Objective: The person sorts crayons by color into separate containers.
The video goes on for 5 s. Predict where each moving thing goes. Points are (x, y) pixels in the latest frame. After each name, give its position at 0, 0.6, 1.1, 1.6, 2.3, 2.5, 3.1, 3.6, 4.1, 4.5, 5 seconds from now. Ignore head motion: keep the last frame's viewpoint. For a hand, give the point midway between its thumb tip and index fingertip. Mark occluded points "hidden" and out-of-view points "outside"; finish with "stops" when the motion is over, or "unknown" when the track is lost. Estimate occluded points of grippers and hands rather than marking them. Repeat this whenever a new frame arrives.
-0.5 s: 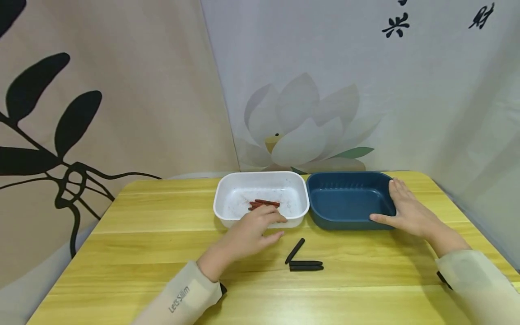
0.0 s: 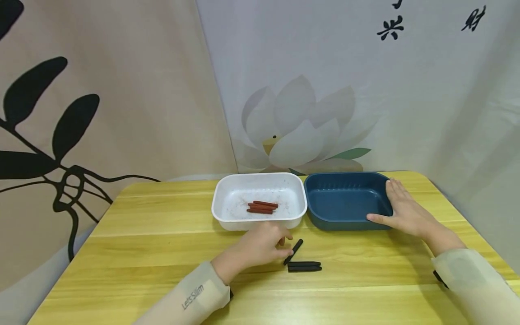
black crayon: (293, 252) (295, 250) (296, 251) (302, 244) (314, 226) (322, 217) (329, 197) (340, 200) (341, 217) stops
left hand: (287, 246) (288, 255) (286, 255) (293, 247) (309, 228) (313, 221) (321, 200) (332, 203) (334, 203) (332, 204) (316, 224)

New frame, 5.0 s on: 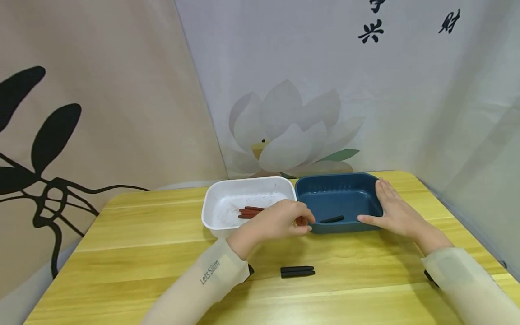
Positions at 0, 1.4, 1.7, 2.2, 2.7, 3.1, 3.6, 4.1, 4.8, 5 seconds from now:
black crayon: (297, 269) (300, 272) (300, 272) (302, 268) (309, 256) (315, 242) (326, 218) (325, 206) (327, 206) (321, 211)
left hand: (308, 227) (291, 274) (290, 272) (291, 268) (297, 258) (304, 243) (318, 220) (317, 208) stops

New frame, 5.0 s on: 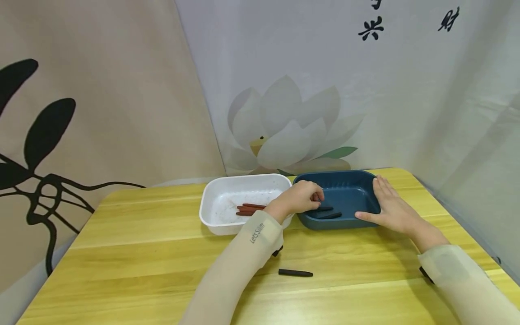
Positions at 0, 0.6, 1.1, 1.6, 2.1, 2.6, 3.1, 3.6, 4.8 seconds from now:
black crayon: (295, 273) (295, 273) (295, 273) (295, 273) (295, 273) (300, 274) (301, 276) (306, 267) (326, 210)
left hand: (317, 203) (313, 203) (310, 228) (294, 255) (290, 271) (289, 276) (290, 276) (294, 267) (313, 213)

